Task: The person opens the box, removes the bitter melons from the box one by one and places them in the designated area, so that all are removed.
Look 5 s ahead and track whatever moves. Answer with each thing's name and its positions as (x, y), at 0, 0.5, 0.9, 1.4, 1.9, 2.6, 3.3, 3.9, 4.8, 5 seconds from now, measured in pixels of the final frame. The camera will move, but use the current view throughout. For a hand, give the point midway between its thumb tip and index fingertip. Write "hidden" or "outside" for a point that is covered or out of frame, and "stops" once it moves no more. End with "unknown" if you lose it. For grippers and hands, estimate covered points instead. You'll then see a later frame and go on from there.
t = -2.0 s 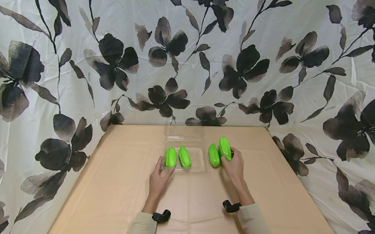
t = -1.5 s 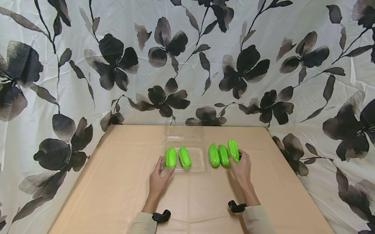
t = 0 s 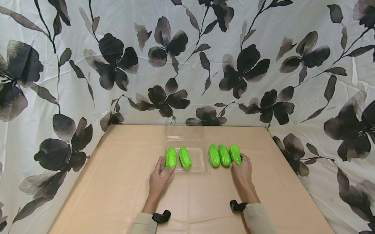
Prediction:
right hand: (238, 159) (238, 160) (238, 159) (238, 156) (236, 153) (228, 150) (217, 148) (209, 149) (196, 153) (194, 153)

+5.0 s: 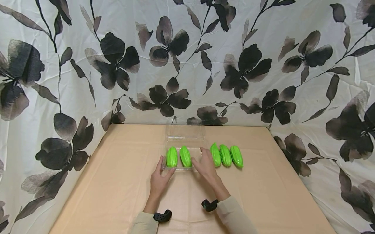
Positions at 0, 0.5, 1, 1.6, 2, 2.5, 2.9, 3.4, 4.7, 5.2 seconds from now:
green bitter melon: (186, 157) (186, 157) (186, 157) (184, 156) (184, 155) (186, 153) (190, 150) (198, 147) (228, 143) (238, 145)
right hand: (195, 153) (191, 156) (189, 157) (186, 161) (185, 161) (187, 159) (192, 156) (199, 152) (230, 148) (241, 150)

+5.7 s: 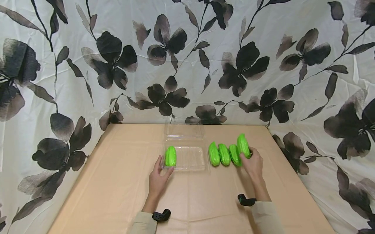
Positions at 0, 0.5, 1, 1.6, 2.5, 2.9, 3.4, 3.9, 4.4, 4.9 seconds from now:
right hand: (246, 150) (250, 154) (250, 156) (249, 157) (249, 157) (250, 156) (250, 153) (249, 151) (247, 149) (244, 147)

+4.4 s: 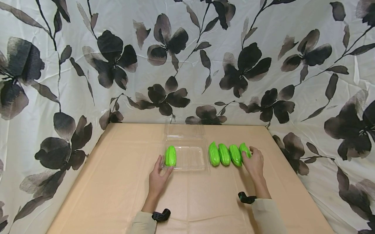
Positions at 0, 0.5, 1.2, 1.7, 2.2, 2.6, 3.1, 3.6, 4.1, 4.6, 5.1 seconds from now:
right hand: (247, 150) (244, 148) (236, 145) (231, 145) (226, 145) (223, 144) (219, 145) (216, 146) stops

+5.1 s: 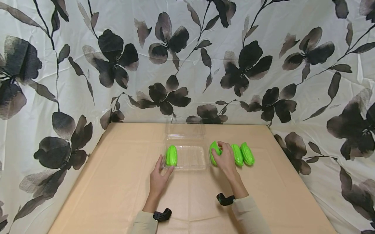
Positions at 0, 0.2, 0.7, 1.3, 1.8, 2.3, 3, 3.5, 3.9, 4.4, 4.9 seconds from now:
right hand: (214, 146) (215, 146) (213, 144) (210, 143) (199, 144) (190, 146) (180, 151) (175, 154) (172, 155) stops

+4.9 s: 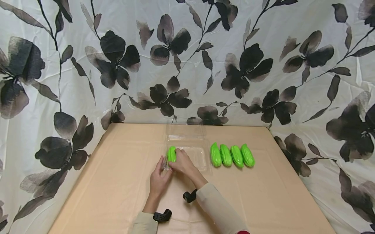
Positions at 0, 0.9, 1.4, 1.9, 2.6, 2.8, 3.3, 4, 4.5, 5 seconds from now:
green bitter melon: (172, 155) (175, 154) (180, 152) (185, 150) (192, 148) (194, 147) (197, 147) (200, 147) (202, 146) (210, 144)
right hand: (171, 158) (175, 156) (180, 154) (185, 152) (192, 149) (194, 149) (197, 149) (201, 148) (203, 148) (210, 145)

